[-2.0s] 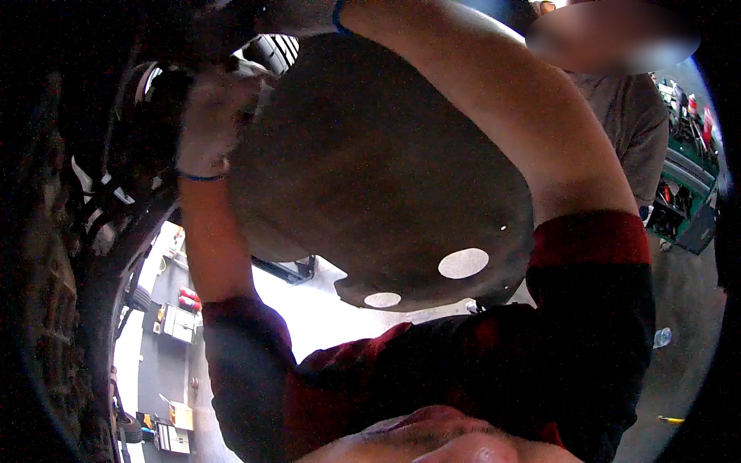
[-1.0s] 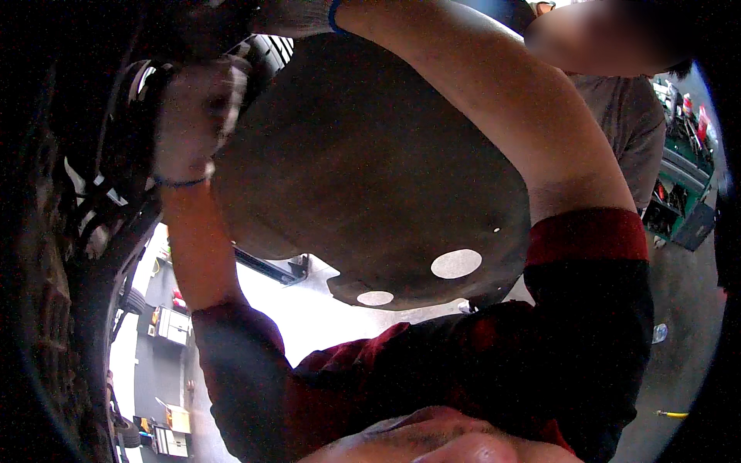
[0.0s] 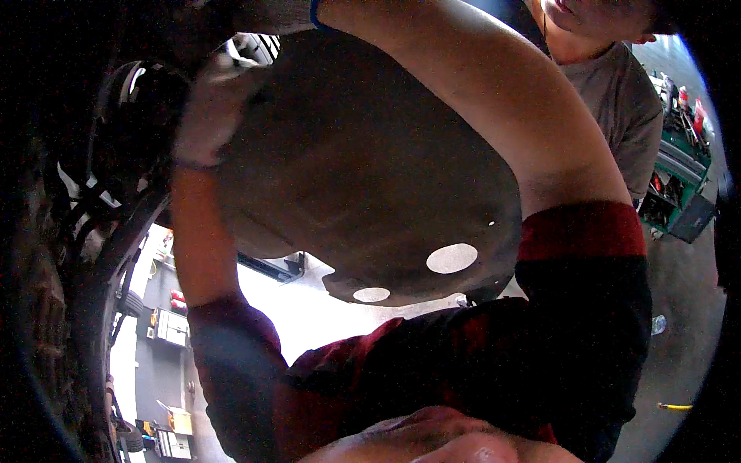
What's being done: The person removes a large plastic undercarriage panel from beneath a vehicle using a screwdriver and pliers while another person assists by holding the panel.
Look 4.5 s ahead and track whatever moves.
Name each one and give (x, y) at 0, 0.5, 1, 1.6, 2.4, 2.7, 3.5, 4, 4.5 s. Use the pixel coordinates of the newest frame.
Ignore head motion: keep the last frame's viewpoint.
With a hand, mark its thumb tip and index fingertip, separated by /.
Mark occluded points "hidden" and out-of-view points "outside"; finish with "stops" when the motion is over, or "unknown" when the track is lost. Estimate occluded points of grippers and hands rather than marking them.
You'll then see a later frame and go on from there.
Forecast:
metal ratchet wrench: (234, 51) (239, 41) (226, 57) (194, 59) (205, 64) (233, 47) (183, 61) (177, 57) (192, 61)
left hand: (248, 71)/(247, 70) (247, 60)/(247, 65) (230, 68)/(236, 73) (169, 78)/(186, 88) (220, 83)/(217, 66) (277, 66)/(225, 44) (176, 69)/(191, 62) (155, 75)/(162, 74) (199, 78)/(202, 63)
right hand: (239, 13)/(250, 4) (258, 15)/(261, 10) (229, 8)/(235, 4) (241, 11)/outside (247, 9)/outside (237, 10)/(242, 1) (247, 5)/outside (243, 9)/outside (249, 15)/(261, 5)

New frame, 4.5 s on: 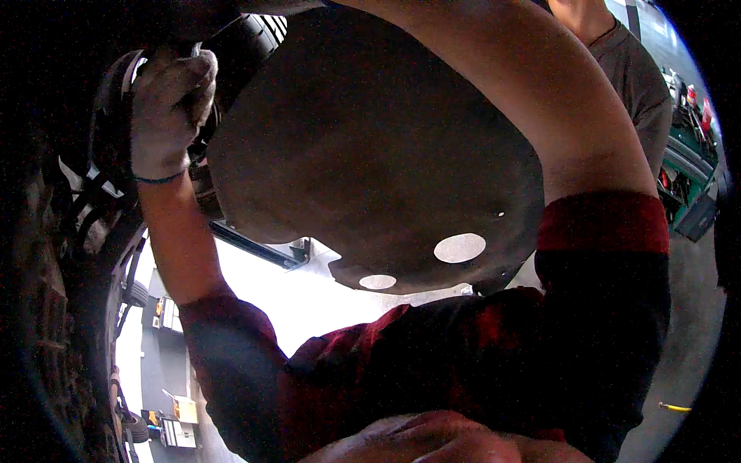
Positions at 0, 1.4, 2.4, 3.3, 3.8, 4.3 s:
metal ratchet wrench: (196, 51) (246, 31) hidden hidden hidden hidden
large black plastic undercarriage panel: (374, 157) (374, 157) (437, 137) (455, 150) (383, 143) (383, 143)
left hand: (203, 68)/(206, 53) (286, 55)/(249, 38) (318, 144)/(298, 134) (562, 281)/(558, 268) (601, 268)/(587, 259) (608, 241)/(593, 243)
right hand: (255, 3)/outside (261, 9)/outside (547, 238)/(548, 225) unknown

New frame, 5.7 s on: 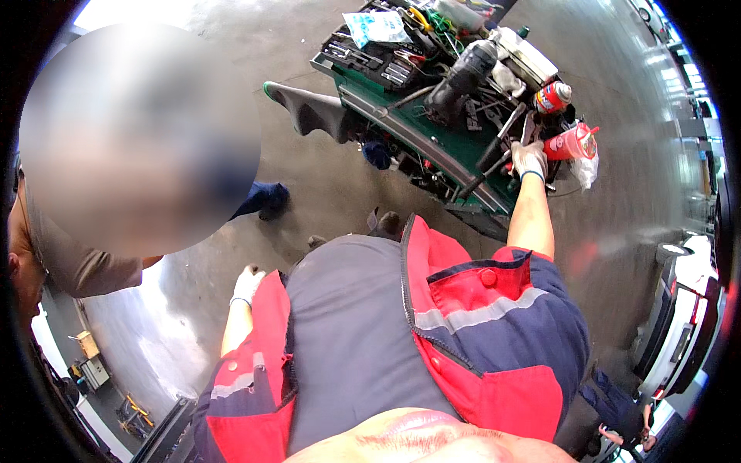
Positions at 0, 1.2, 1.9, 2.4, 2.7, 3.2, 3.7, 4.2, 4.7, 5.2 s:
locking pliers: (527, 130) (160, 330) (92, 337) (46, 309) hidden hidden hidden hidden hidden hidden
left hand: (262, 275)/(254, 268) (176, 372)/(180, 369) (91, 330)/(93, 316) (52, 295)/(38, 297) unknown
right hand: (517, 144)/(536, 148) (179, 327)/(170, 301) (104, 334)/(109, 333) (70, 312)/(52, 289) unknown

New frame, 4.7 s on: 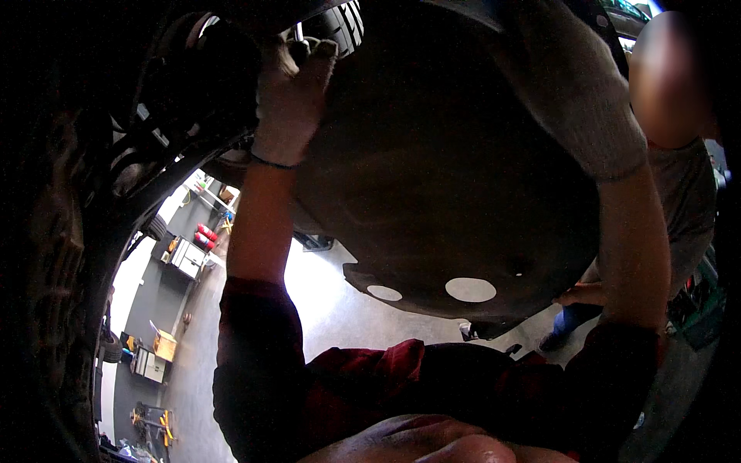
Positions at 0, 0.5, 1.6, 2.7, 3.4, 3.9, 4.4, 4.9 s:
locking pliers: (465, 12) (417, 67) (468, 84) (485, 50) (464, 36) (474, 28) (472, 23) (470, 20)
left hand: (329, 49)/(304, 36) (421, 84)/(426, 59) (455, 69)/(462, 56) outside outside outside outside outside
right hand: (504, 61)/(514, 4) (485, 150)/(498, 90) (553, 179)/(567, 154) (542, 120)/(552, 79) (527, 97)/(535, 26) (491, 78)/outside (516, 64)/outside (509, 49)/outside

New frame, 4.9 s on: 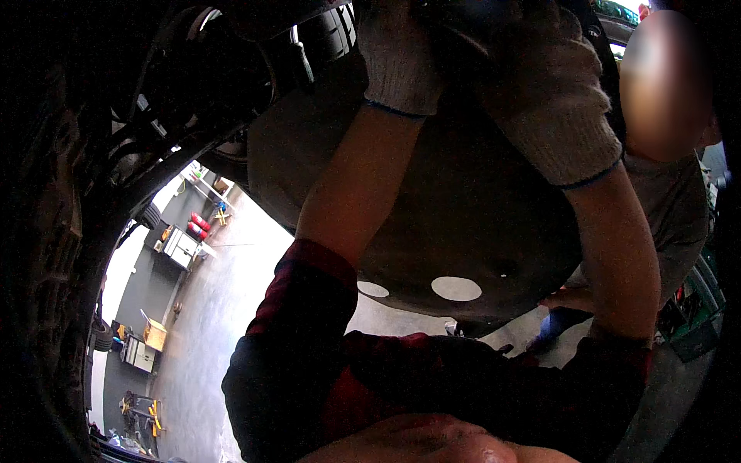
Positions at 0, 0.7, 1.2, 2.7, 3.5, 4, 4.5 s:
metal ratchet wrench: (299, 49) (299, 49) (299, 49) (268, 44) (302, 33) (273, 40) (284, 40)
locking pliers: (461, 32) (452, 29) (460, 22) (455, 9) stops
left hand: outside outside outside (285, 57)/(290, 57) (333, 45)/(315, 41) (282, 52)/(294, 59) (316, 46)/(317, 43)
right hand: (498, 63)/(529, 13) (494, 39)/(517, 6) (501, 1)/(525, 4) outside outside/(525, 2) outside outside

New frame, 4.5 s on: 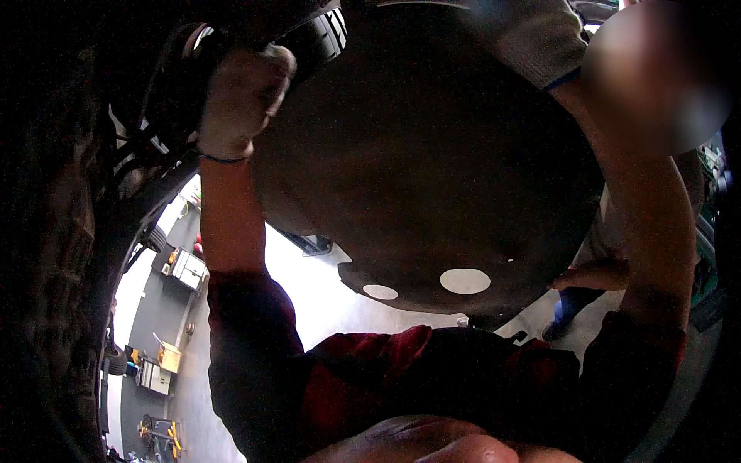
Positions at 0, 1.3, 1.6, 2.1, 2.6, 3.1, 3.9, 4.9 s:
metal ratchet wrench: (271, 51) (302, 44) (257, 50) (296, 45) (292, 47) (293, 47) (296, 46) (278, 53)
locking pliers: (428, 5) (423, 7) (425, 5) (416, 7) (418, 8) (419, 9) (414, 7) (427, 4)
left hand: (300, 54)/(302, 51) (295, 50)/(292, 48) (276, 57)/(281, 73) (307, 62)/(288, 49) (295, 66)/(291, 58) (278, 76)/(287, 70) (310, 67)/(309, 62) (300, 60)/(308, 57)

